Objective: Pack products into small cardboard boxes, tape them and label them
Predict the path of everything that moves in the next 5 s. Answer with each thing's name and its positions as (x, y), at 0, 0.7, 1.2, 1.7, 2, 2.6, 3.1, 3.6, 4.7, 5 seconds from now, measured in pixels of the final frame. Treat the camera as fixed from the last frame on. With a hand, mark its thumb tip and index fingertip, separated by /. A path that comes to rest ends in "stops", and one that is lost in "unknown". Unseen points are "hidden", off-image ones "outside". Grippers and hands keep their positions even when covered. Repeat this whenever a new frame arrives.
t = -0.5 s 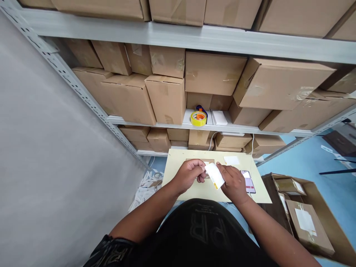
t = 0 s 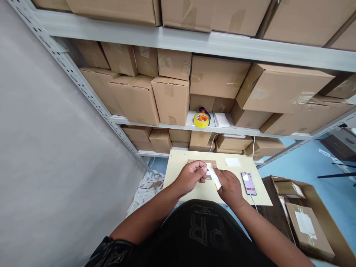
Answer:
white shipping label: (214, 177) (186, 166) (202, 167) (188, 173) (190, 172) (192, 169) (187, 163) (188, 159) (196, 160) (197, 166)
left hand: (209, 168)/(207, 172) (199, 175)/(199, 178) (160, 187)/(162, 190) (184, 175)/(184, 178) (175, 179)/(173, 182) (136, 194)/(135, 200) (160, 180)/(161, 180) (190, 172)/(190, 170) (192, 170)/(192, 171) (190, 175)/(192, 175)
right hand: (220, 179)/(213, 166) (201, 171)/(198, 178) (208, 162)/(206, 168) (193, 168)/(193, 176) (196, 165)/(195, 170) (194, 163)/(195, 169) (193, 162)/(193, 166) (194, 162)/(195, 167) (202, 162)/(200, 166) (203, 160)/(205, 165)

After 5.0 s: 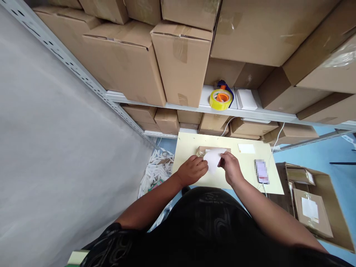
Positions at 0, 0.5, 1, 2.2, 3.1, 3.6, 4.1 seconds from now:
white shipping label: (213, 160) (224, 151) (218, 149) (212, 156) (209, 157) (222, 160) (257, 180)
small taped cardboard box: (214, 154) (214, 154) (214, 154) (214, 155) (210, 157) (225, 162) (261, 182)
left hand: (204, 169)/(206, 168) (190, 174)/(188, 176) (151, 169)/(153, 169) (210, 152)/(207, 160) (206, 155)/(204, 155) (229, 164)/(224, 158) (302, 202)/(284, 188)
right hand: (220, 153)/(223, 159) (229, 149)/(232, 152) (224, 150)/(225, 154) (229, 155)/(229, 163) (233, 154)/(229, 156) (270, 170)/(259, 167) outside/(330, 207)

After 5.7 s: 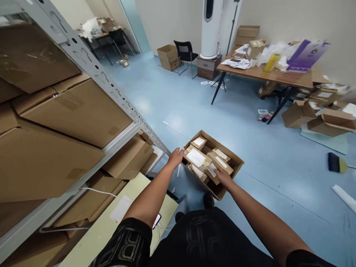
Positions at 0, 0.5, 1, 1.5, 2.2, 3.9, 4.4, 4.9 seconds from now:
left hand: (184, 149)/(183, 149) (160, 197)/(162, 197) outside/(132, 259) outside outside unknown

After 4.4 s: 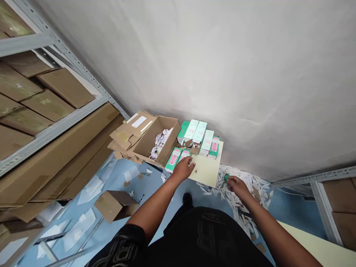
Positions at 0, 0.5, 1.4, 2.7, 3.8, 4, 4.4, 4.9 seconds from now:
green and white product box: (200, 132) (198, 131) (199, 126) outside outside outside outside outside
left hand: (194, 164)/(193, 160) (189, 138)/(189, 134) (186, 136)/(189, 131) outside outside outside outside outside
right hand: (228, 180)/(226, 179) (196, 136)/(198, 139) (201, 131)/(201, 133) outside outside outside outside outside

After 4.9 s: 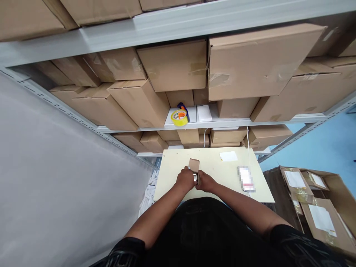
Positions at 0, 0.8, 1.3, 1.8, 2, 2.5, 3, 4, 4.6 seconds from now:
green and white product box: (195, 172) (196, 170) (187, 175) stops
pale blue bottle: (195, 178) (193, 168) (183, 168) (182, 165) (184, 168) (197, 169) (201, 170) (194, 178) (199, 176)
left hand: (195, 183)/(192, 175) (190, 169)/(185, 160) (169, 160)/(171, 151) (182, 165)/(184, 158) (182, 168)/(186, 157) (198, 167)/(197, 158) (203, 167)/(199, 160) (194, 173)/(194, 164) (203, 178)/(195, 167)
right hand: (197, 187)/(196, 176) (199, 183)/(198, 170) (211, 172)/(211, 167) (190, 178)/(190, 173) (192, 178)/(186, 174) (206, 179)/(200, 176) (210, 183)/(203, 179) (199, 194)/(199, 185) (198, 193)/(206, 179)

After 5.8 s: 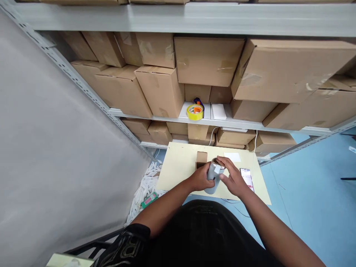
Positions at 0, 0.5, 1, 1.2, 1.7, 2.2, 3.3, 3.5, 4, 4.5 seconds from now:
green and white product box: (201, 161) (197, 159) (199, 165) (201, 168) (200, 167) (203, 167) (204, 167) (203, 166) (201, 170) (173, 145)
pale blue bottle: (214, 176) (216, 174) (207, 163) (205, 166) (202, 169) hidden hidden hidden hidden hidden
left hand: (213, 183)/(217, 166) (204, 168)/(203, 163) (196, 170)/(194, 172) (198, 171)/(195, 174) (197, 171)/(195, 174) (201, 173)/(199, 163) (201, 172)/(203, 168) (201, 174)/(203, 170) (199, 181)/(197, 169) (176, 155)/(176, 149)
right hand: (220, 174)/(217, 158) (221, 170)/(227, 158) (208, 163)/(215, 152) (203, 169)/(208, 156) (201, 178)/(203, 165) (208, 180)/(206, 171) (209, 173)/(209, 171) (209, 173)/(208, 171) (205, 181)/(205, 172) (178, 157)/(180, 151)

